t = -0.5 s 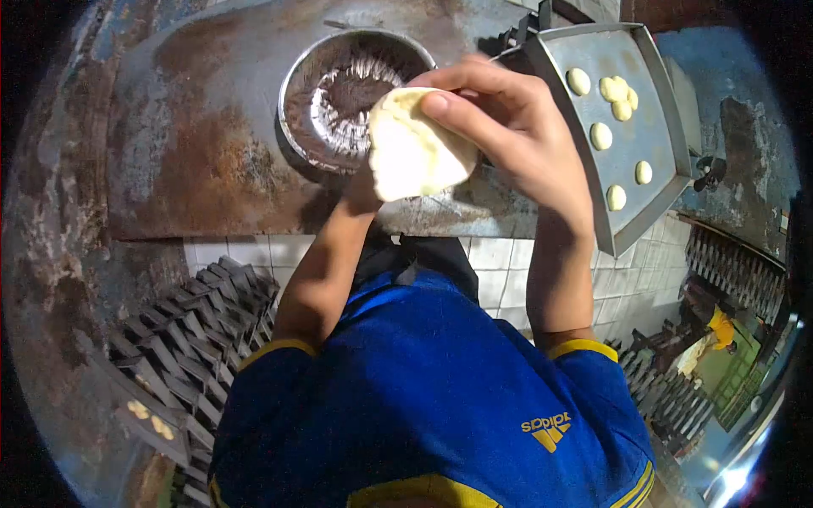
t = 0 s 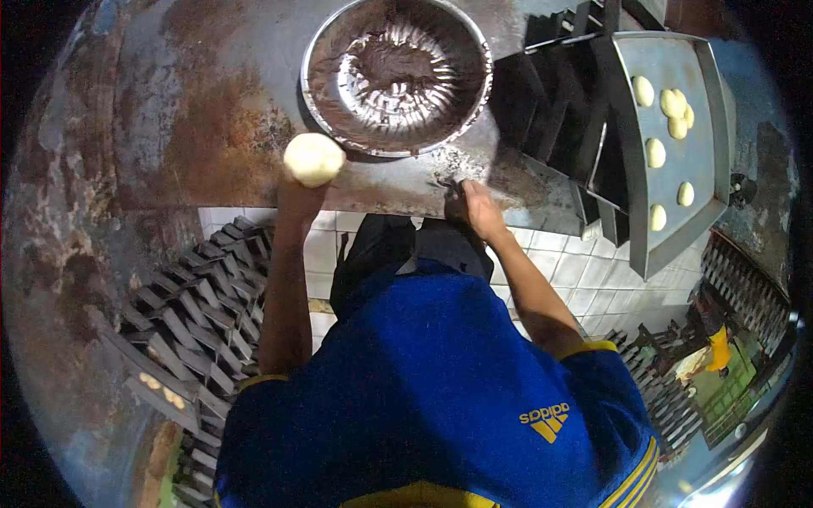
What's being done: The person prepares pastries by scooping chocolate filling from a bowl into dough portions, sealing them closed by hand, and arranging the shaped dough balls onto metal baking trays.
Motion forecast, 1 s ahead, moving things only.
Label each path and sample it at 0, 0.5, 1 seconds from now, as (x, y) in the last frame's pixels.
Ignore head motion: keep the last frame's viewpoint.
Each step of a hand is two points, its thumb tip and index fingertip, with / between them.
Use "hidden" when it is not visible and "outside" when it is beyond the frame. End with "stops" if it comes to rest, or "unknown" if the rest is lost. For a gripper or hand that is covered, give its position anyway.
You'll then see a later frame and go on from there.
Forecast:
flattened dough piece: (314, 159) (267, 178) (254, 177)
small chocolate-coated spoon: (453, 185) (391, 86) (383, 85)
left hand: (335, 166)/(321, 149) (293, 175)/(282, 171) (280, 179)/(263, 167)
right hand: (461, 195)/(466, 190) (409, 93)/(401, 81) (396, 94)/(391, 83)

